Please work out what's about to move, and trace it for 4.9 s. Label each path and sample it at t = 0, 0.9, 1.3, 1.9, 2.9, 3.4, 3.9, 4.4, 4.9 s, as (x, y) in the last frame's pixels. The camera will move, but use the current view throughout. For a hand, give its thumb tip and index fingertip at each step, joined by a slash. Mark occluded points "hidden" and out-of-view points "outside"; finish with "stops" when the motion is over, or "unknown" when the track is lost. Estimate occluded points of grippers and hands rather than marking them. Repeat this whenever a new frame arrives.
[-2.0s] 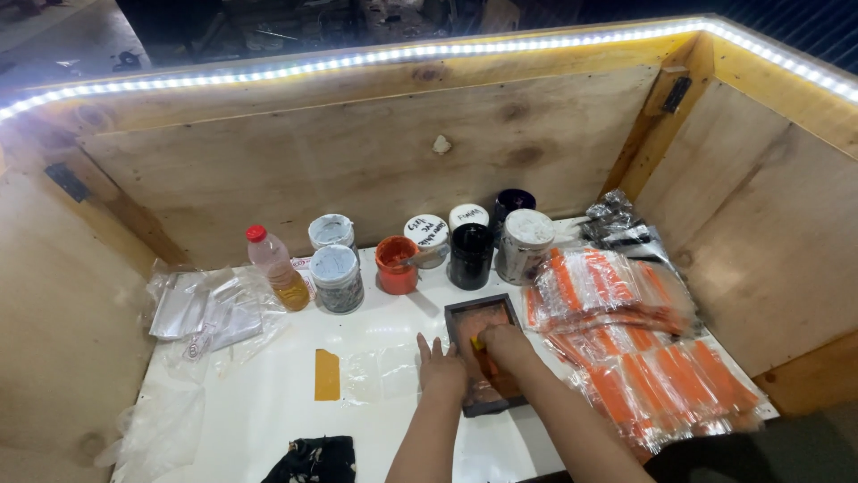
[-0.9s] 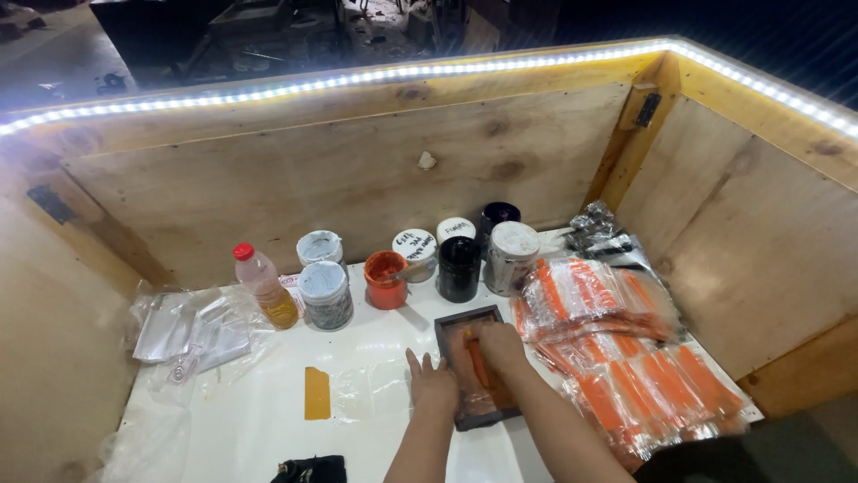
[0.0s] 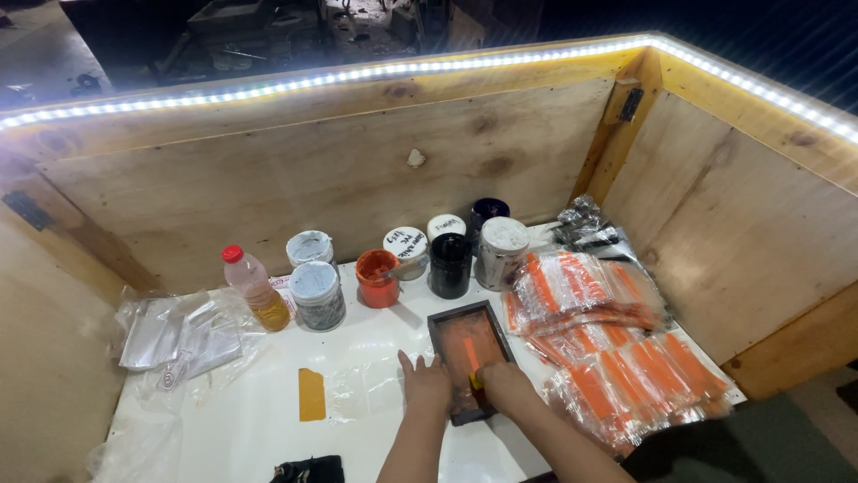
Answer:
small yellow squeegee: (477, 380) (457, 335) (479, 376) (469, 327) (485, 400) (496, 426) stops
left hand: (444, 413)/(445, 367) (456, 414)/(444, 371) (457, 417)/(444, 367) (448, 420)/(442, 370) (453, 419)/(440, 368) (431, 413)/(423, 392) (434, 434)/(413, 396) stops
right hand: (501, 387)/(489, 390) (475, 347)/(468, 341) (501, 392)/(488, 390) (467, 338)/(462, 328) (501, 395)/(490, 400) (503, 383)/(496, 387) (515, 382)/(516, 385) (523, 389)/(518, 389) (526, 386)/(517, 386)

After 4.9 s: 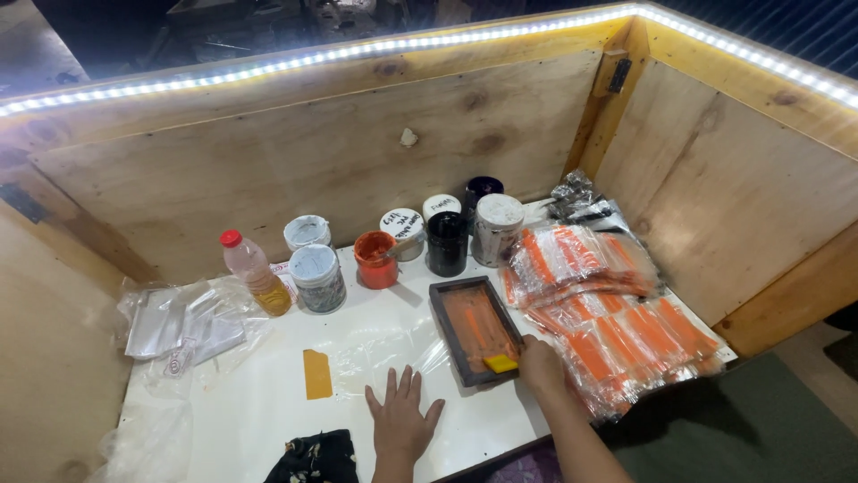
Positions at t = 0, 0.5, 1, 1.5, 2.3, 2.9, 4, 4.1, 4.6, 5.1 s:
dark wooden screen-printing frame with orange ink: (477, 330) (491, 294) (449, 341) (447, 343) (434, 341) (443, 342) stops
small yellow squeegee: (500, 362) (500, 362) (500, 362) (500, 362) (500, 362) (500, 362) (451, 349) (450, 345) (419, 366) (399, 308)
right hand: (529, 353)/(520, 354) (534, 322)/(527, 324) (500, 352)/(494, 362) (492, 356)/(487, 353) (476, 358)/(472, 348) (487, 361)/(485, 349) (464, 352)/(463, 357) (467, 351)/(467, 356) (441, 366)/(448, 375) (445, 319)/(431, 307)

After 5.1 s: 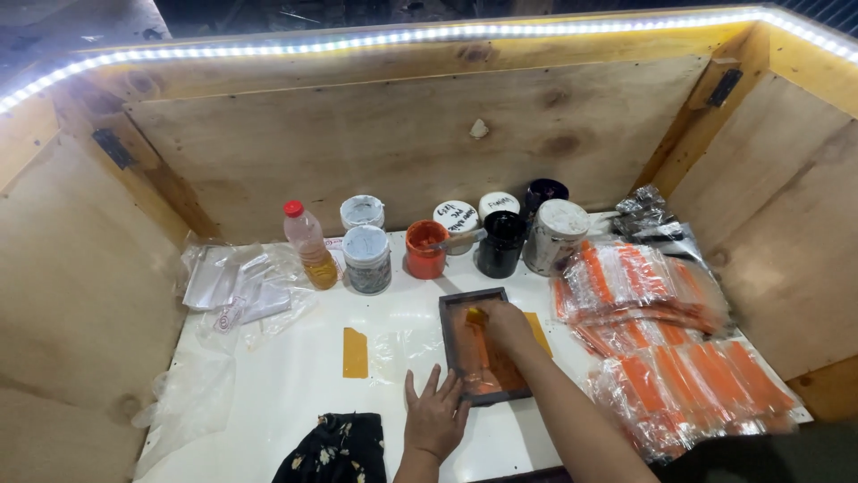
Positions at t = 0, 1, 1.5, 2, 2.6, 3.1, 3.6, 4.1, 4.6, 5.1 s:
small yellow squeegee: (477, 315) (486, 372) (495, 338) (494, 379) (487, 336) (472, 332) (489, 374) (479, 330) (492, 382) (479, 324)
right hand: (490, 322)/(476, 307) (500, 380)/(497, 382) (501, 340)/(500, 340) (504, 382)/(499, 383) (494, 331)/(488, 328) (481, 355)/(471, 341) (488, 383)/(490, 380) (478, 341)/(478, 334) (502, 384)/(490, 381) (481, 332)/(476, 324)

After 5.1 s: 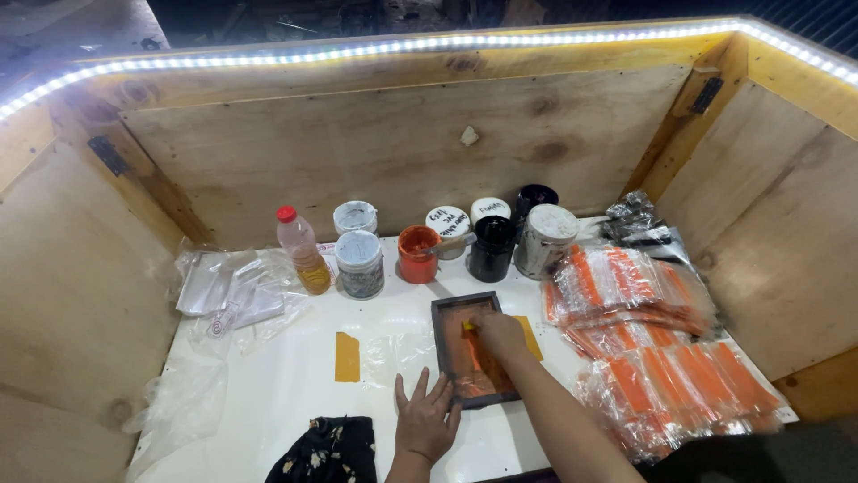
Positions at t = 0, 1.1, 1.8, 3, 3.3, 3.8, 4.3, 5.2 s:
small yellow squeegee: (469, 326) (483, 329) (472, 352) (465, 336) (469, 368) (469, 328) (463, 344) (465, 311)
right hand: (473, 335)/(468, 327) (498, 340)/(493, 337) (482, 368)/(482, 361) (481, 360)/(473, 342) (486, 378)/(481, 374) (489, 347)/(474, 329) (473, 373)/(475, 355) (478, 316)/(471, 315)

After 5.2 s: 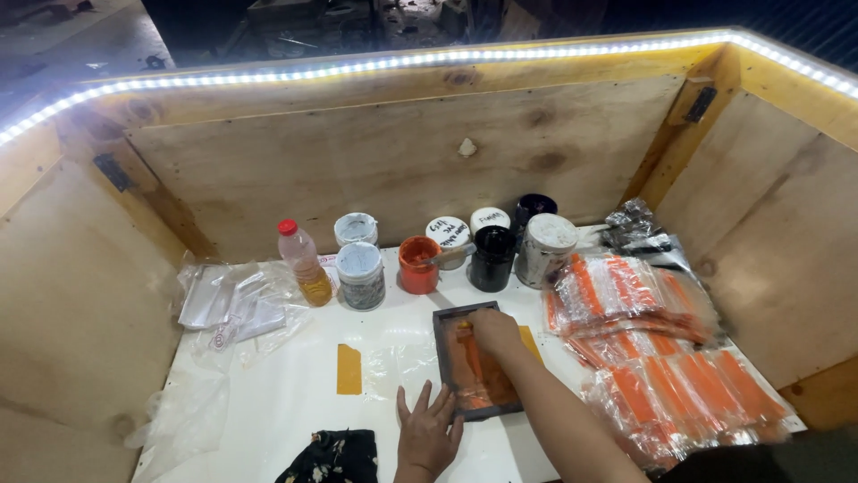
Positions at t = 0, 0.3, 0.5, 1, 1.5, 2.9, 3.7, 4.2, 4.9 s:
small yellow squeegee: (465, 323) (463, 338) (468, 362) (484, 385) (479, 337) (466, 350) (475, 333) (471, 338) (482, 396)
right hand: (479, 328)/(471, 327) (477, 348)/(472, 339) (482, 379)/(480, 366) (476, 396)/(483, 391) (490, 345)/(487, 342) (481, 368)/(477, 355) (486, 349)/(482, 343) (486, 342)/(479, 340) (501, 399)/(496, 403)

